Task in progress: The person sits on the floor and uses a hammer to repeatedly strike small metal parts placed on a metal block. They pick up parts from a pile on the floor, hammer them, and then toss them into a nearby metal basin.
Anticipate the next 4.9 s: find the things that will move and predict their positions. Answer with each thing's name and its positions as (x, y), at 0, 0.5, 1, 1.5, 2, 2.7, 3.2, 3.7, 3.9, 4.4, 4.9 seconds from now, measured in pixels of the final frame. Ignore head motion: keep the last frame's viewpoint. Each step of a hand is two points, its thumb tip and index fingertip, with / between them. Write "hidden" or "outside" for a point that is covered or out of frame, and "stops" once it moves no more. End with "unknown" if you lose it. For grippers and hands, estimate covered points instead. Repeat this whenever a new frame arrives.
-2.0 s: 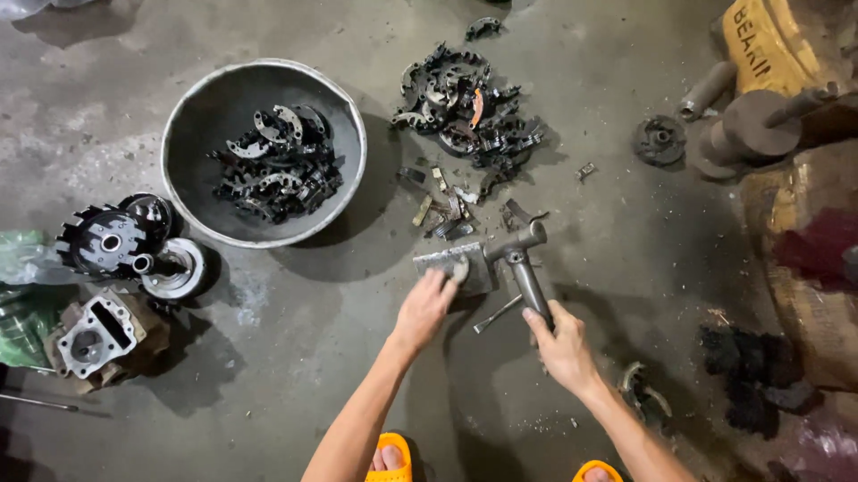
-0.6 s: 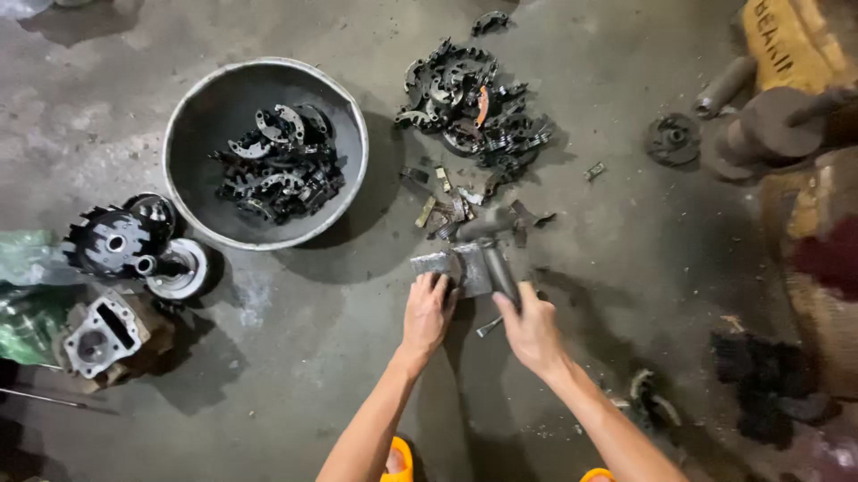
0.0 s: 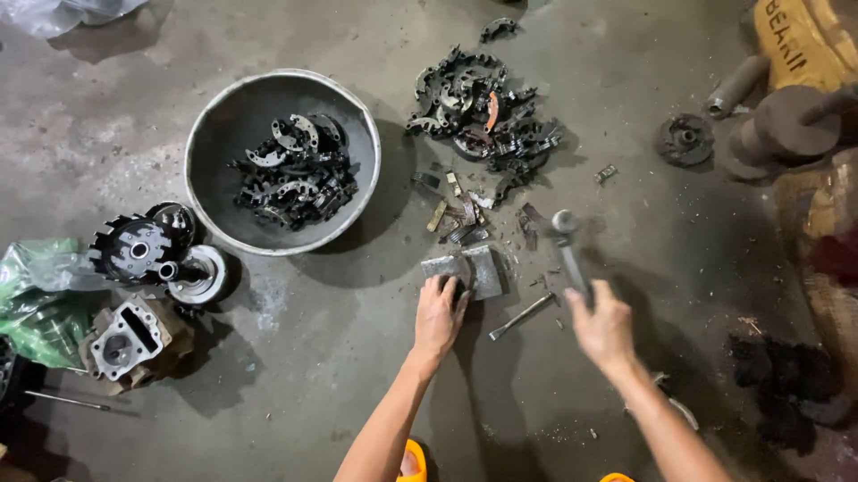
T-shaped steel hammer: (572, 261) (628, 262) (624, 265) (622, 264) (628, 271) (610, 281) (602, 279) (568, 251) (594, 245) (603, 272) (615, 276)
thin steel chisel: (521, 316) (521, 316) (521, 316) (533, 318) (499, 236) (511, 248) (515, 251) (509, 250) (515, 251) (505, 249) (520, 264)
curved metal clutch shoe: (464, 274) (531, 265) (532, 264) (520, 269) stops
left hand: (469, 298)/(459, 285) (516, 295)/(509, 281) (507, 305)/(519, 280) (532, 326)/(530, 322) (509, 247)/(507, 240) (500, 259)/(510, 252) (500, 265)/(515, 254) (497, 268)/(515, 251) (495, 274)/(514, 252) (504, 260)/(516, 250) (506, 275)/(524, 263)
right hand: (562, 296)/(576, 291) (622, 300)/(640, 291) (617, 301)/(635, 291) (616, 300)/(634, 291) (622, 284)/(640, 271) (591, 291)/(596, 292) (588, 289)/(590, 280) (562, 256)/(562, 250) (577, 249)/(575, 247) (594, 277)/(590, 278) (602, 279)/(597, 283)

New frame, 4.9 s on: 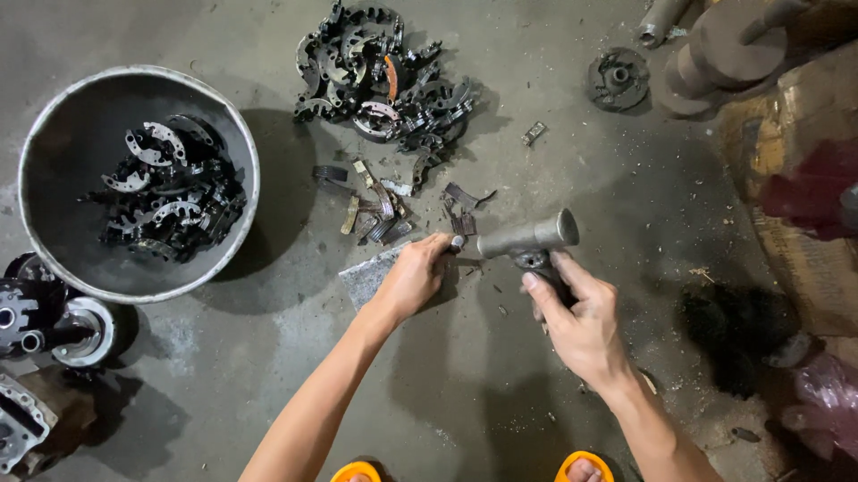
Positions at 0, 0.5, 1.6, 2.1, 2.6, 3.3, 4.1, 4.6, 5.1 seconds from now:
T-shaped steel hammer: (540, 268) (544, 271) (521, 258) (526, 253) (521, 267) (580, 247) (579, 258) stops
thin steel chisel: (453, 246) (455, 245) (460, 241) (451, 243) (419, 222) (476, 351) stops
left hand: (438, 264)/(455, 247) (442, 263)/(456, 250) (435, 267)/(455, 240) (432, 267)/(450, 250) (425, 238)/(430, 231) (443, 278)/(450, 256) (444, 273)/(444, 254) (442, 266)/(451, 248) (477, 320)/(483, 313)
right hand: (526, 274)/(521, 279) (527, 278)/(528, 271) (506, 261)/(513, 267) (506, 260)/(509, 262) (510, 276)/(512, 270) (570, 258)/(583, 229) (576, 258)/(594, 228) (573, 256)/(591, 230) (576, 257)/(588, 238)

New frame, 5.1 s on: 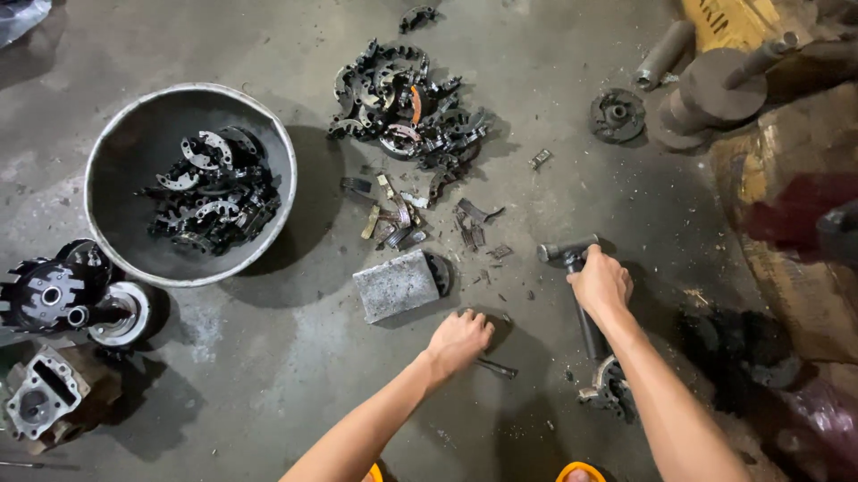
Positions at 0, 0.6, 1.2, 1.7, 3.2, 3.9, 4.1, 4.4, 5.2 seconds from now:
T-shaped steel hammer: (578, 278) (571, 274) (558, 279) (534, 278) (526, 252) (538, 255) (526, 258) (510, 260) (532, 252)
thin steel chisel: (483, 363) (451, 269) (453, 237) (454, 239) (457, 250) (470, 251) (466, 253) (450, 261) (463, 252)
left hand: (479, 334)/(484, 328) (471, 290)/(464, 276) (449, 255)/(453, 246) (450, 256)/(454, 244) (445, 273)/(461, 254) (450, 270)/(467, 259) (449, 272)/(465, 258) (438, 279)/(456, 258) (455, 263)/(464, 257)
right hand: (575, 279)/(587, 262) (566, 296)/(581, 277) (546, 295)/(550, 274) (522, 299)/(528, 269) (517, 268)/(527, 236) (522, 267)/(534, 238) (521, 267)/(527, 244) (506, 268)/(513, 247) (518, 261)/(526, 237)

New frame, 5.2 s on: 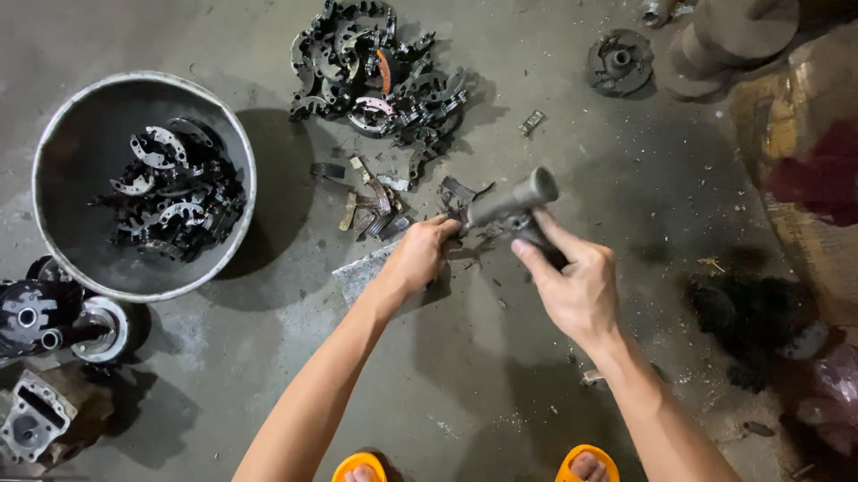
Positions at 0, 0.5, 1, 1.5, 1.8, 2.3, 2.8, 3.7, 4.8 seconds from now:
T-shaped steel hammer: (532, 234) (515, 232) (548, 239) (553, 247) (556, 242) (570, 252) (561, 246) (571, 236) (401, 256)
thin steel chisel: (457, 233) (453, 239) (470, 291) (451, 307) stops
curved metal clutch shoe: (441, 272) (441, 272) (441, 272) (410, 274) (374, 303) (150, 393) hidden hidden hidden
curved metal clutch shoe: hidden hidden hidden hidden hidden hidden hidden (382, 270) (396, 260)
left hand: (450, 244)/(459, 237) (438, 253)/(458, 237) (458, 296)/(458, 296) (420, 257)/(423, 252) (423, 293)/(414, 276) (274, 336)/(274, 314) (345, 207)/(328, 175) (378, 278)/(370, 257) (392, 266)/(378, 262)
right hand: (517, 245)/(525, 217) (507, 242)/(515, 212) (543, 257)/(549, 222) (548, 264)/(565, 242) (549, 262)/(567, 234) (559, 265)/(583, 268) (554, 265)/(578, 271) (563, 258)/(588, 247) (378, 282)/(395, 267)

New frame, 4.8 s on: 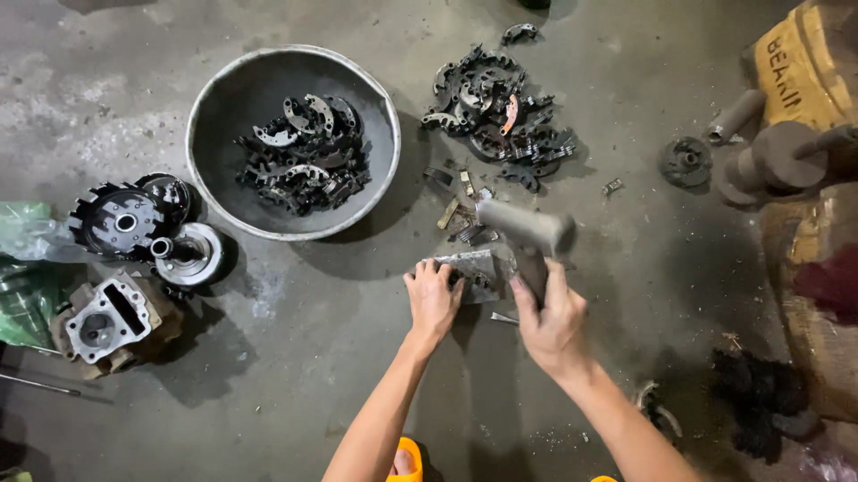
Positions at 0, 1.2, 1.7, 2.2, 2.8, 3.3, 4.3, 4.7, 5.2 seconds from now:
T-shaped steel hammer: (531, 264) (538, 254) (547, 252) (607, 281) (643, 270) (650, 277) (590, 294) (541, 284) (527, 277)
curved metal clutch shoe: (438, 120) (438, 120) (438, 120) (438, 120) (438, 120) (441, 126) (471, 283) (463, 276) (462, 277)
left hand: (463, 285)/(451, 278) (459, 286)/(445, 281) (459, 288)/(444, 284) (459, 289)/(446, 282) (343, 223)/(331, 192) (431, 147)/(435, 128) (461, 297)/(451, 270) (458, 286)/(445, 279) (458, 285)/(444, 283)
right hand: (507, 279)/(519, 272) (519, 278)/(531, 282) (531, 278)/(545, 284) (602, 302)/(616, 272) (646, 290)/(651, 263) (659, 295)/(656, 275) (574, 310)/(587, 289) (522, 300)/(535, 275) (502, 289)/(515, 265)

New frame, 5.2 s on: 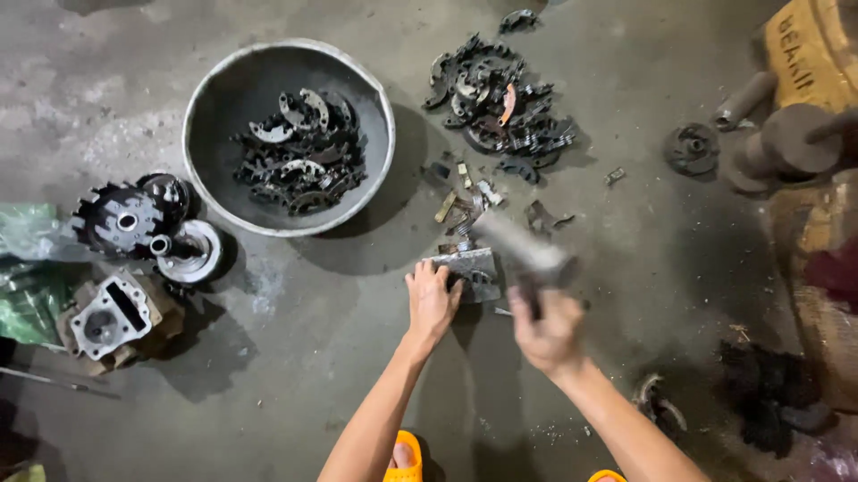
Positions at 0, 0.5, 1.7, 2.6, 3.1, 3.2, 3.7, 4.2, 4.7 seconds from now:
T-shaped steel hammer: (530, 278) (514, 286) (551, 253) (531, 310) (544, 311) (494, 301) (501, 296) (502, 279) (503, 262)
left hand: (462, 286)/(449, 284) (460, 284)/(446, 282) (452, 285)/(436, 285) (452, 314)/(453, 290) (458, 305)/(453, 286) stops
right hand: (505, 290)/(518, 267) (509, 297)/(514, 292) (538, 285)/(554, 242) (530, 339)/(534, 309) (518, 321)/(525, 317) (493, 313)/(497, 302) (496, 314)/(502, 280) (500, 306)/(507, 269) (495, 288)/(504, 249)

